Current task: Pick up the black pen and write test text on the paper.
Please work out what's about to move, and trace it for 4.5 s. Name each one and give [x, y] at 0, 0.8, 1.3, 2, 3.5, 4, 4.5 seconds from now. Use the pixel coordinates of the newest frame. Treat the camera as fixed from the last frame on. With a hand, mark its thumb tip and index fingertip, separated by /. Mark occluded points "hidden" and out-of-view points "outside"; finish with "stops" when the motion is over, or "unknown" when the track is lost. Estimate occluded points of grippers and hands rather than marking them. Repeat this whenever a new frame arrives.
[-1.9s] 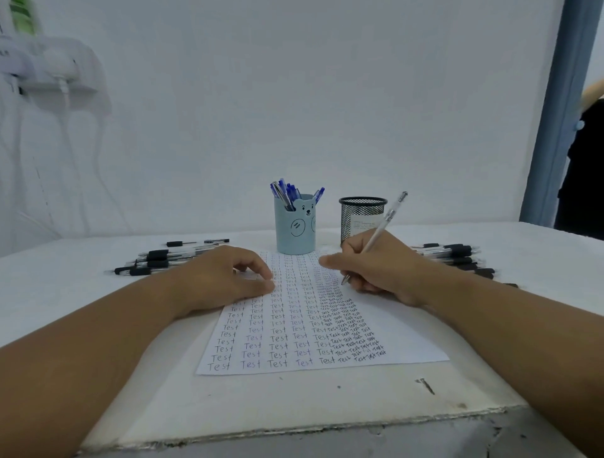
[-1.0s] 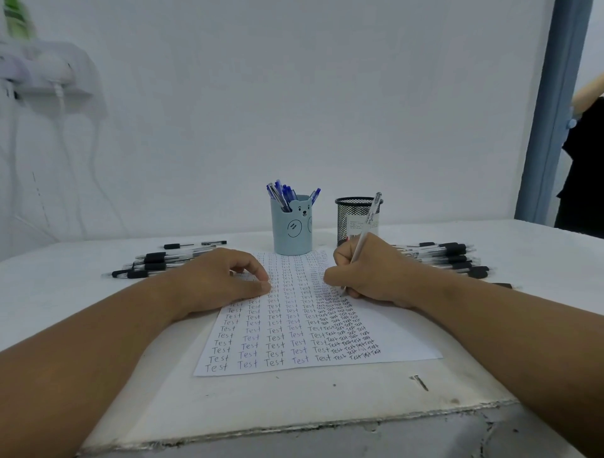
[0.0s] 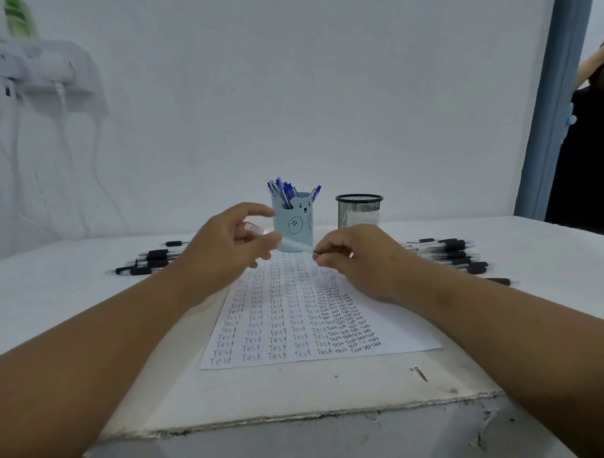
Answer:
white clear-barrel pen: [281, 240] outside outside hidden hidden hidden hidden
left hand: [277, 235]/[277, 217] outside outside outside [305, 243]/[310, 253] [215, 249]/[225, 249] [210, 263]/[212, 265]
right hand: [318, 258]/[315, 262] outside unknown

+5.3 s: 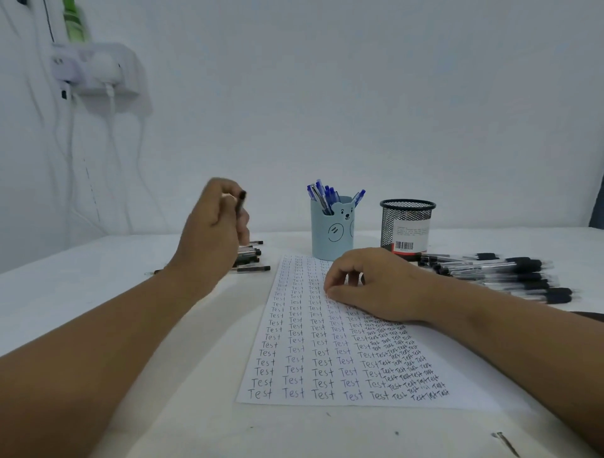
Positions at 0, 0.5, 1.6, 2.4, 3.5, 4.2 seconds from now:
black-grip clear pen: [237, 210] [235, 241] [414, 236] [402, 253] stops
left hand: [225, 198]/[242, 202] [204, 217]/[204, 215] [305, 283]/[301, 285] [302, 297]/[301, 286] stops
right hand: [327, 290]/[325, 292] [327, 290]/[325, 290] [363, 262]/[393, 272] [377, 294]/[401, 291] stops

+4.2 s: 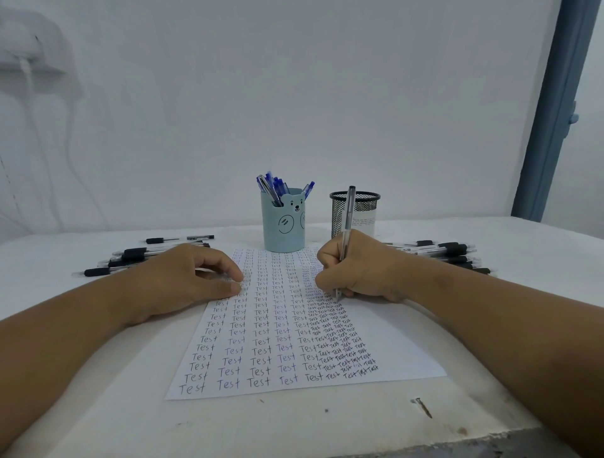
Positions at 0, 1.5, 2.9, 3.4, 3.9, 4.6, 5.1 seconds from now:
black-grip clear pen: [345, 242] [326, 214] [391, 241] hidden hidden hidden hidden
black-grip clear pen: hidden hidden hidden hidden hidden [155, 211] [164, 243]
left hand: [245, 289]/[246, 279] [245, 289]/[246, 280] [246, 289]/[248, 279] [234, 270]/[235, 269] [190, 265]/[195, 259] [134, 187]/[157, 182] [129, 206]/[135, 224]
right hand: [323, 285]/[344, 274] [309, 215]/[308, 208] [410, 235]/[396, 239] [287, 260]/[281, 258] [265, 288]/[262, 287] stops

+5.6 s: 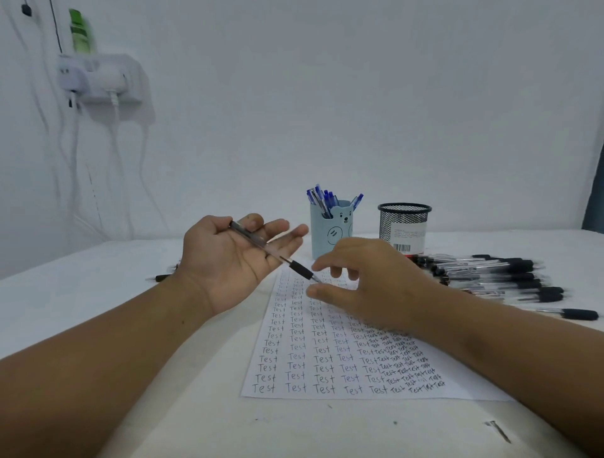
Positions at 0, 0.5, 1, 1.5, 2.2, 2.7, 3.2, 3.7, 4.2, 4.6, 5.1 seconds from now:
black-grip clear pen: [274, 253] [351, 238] [411, 245] [402, 251] [402, 252] [403, 251] [402, 251] [403, 250] [402, 250] [402, 250] [407, 245]
left hand: [242, 218]/[253, 223] [291, 234]/[301, 248] [298, 296]/[299, 289] stops
right hand: [307, 287]/[307, 268] [363, 267]/[372, 275] [361, 274]/[399, 280] [371, 289]/[395, 291] [370, 289]/[397, 289] [373, 288]/[400, 287] [373, 290]/[399, 288] [374, 291]/[400, 286] [376, 293]/[400, 286] [375, 293]/[400, 288] [365, 276]/[396, 282]

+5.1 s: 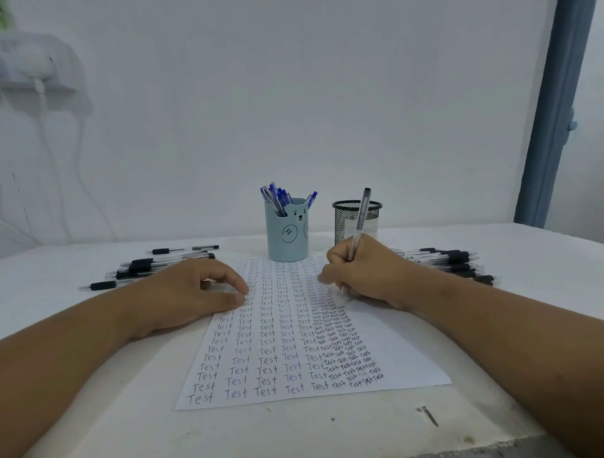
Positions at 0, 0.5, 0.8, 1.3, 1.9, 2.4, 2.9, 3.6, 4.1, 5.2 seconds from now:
black-grip clear pen: [356, 241] [333, 230] [329, 238] [325, 247] [396, 238] hidden hidden hidden hidden hidden
black-grip clear pen: [130, 282] [130, 282] [130, 282] [130, 282] [130, 282] [130, 282] [130, 282] [145, 281] hidden [179, 264]
left hand: [248, 298]/[251, 288] [246, 298]/[250, 289] [247, 298]/[251, 287] [248, 298]/[250, 288] [247, 297]/[250, 287] [247, 297]/[250, 286] [227, 267]/[230, 263] [184, 277]/[188, 279] [164, 211]/[181, 217] [186, 236]/[183, 230]
right hand: [317, 274]/[345, 278] [315, 224]/[315, 233] [320, 237]/[306, 228] [312, 249]/[301, 240] [403, 229]/[377, 233] [405, 241]/[378, 242] [290, 284]/[283, 282] [282, 295]/[277, 293] [283, 294]/[277, 293] [253, 295]/[254, 277]

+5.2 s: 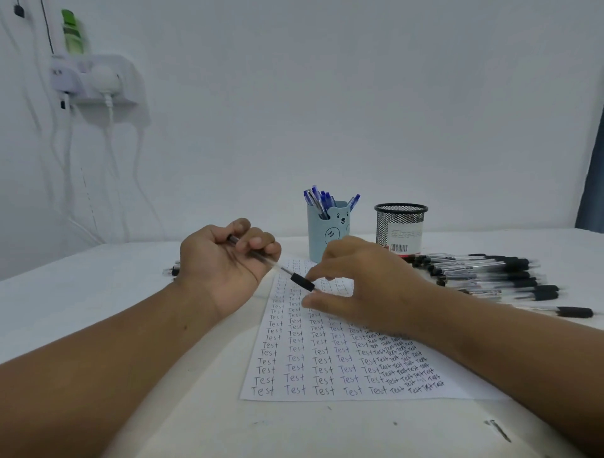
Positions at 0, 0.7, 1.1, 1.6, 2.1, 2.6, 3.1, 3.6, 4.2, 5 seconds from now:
black-grip clear pen: [274, 263] [422, 245] [420, 248] [414, 255] [416, 254] [416, 254] [417, 252] [416, 252] [418, 252] [417, 240]
left hand: [240, 237]/[238, 231] [303, 301]/[298, 292] stops
right hand: [306, 296]/[303, 278] [353, 260]/[368, 278] [374, 282]/[401, 277] [370, 285]/[397, 282] [370, 285]/[396, 283] [368, 286]/[397, 283] [370, 287]/[396, 282] [371, 289]/[394, 286] [371, 289]/[395, 283] [362, 230]/[378, 235]

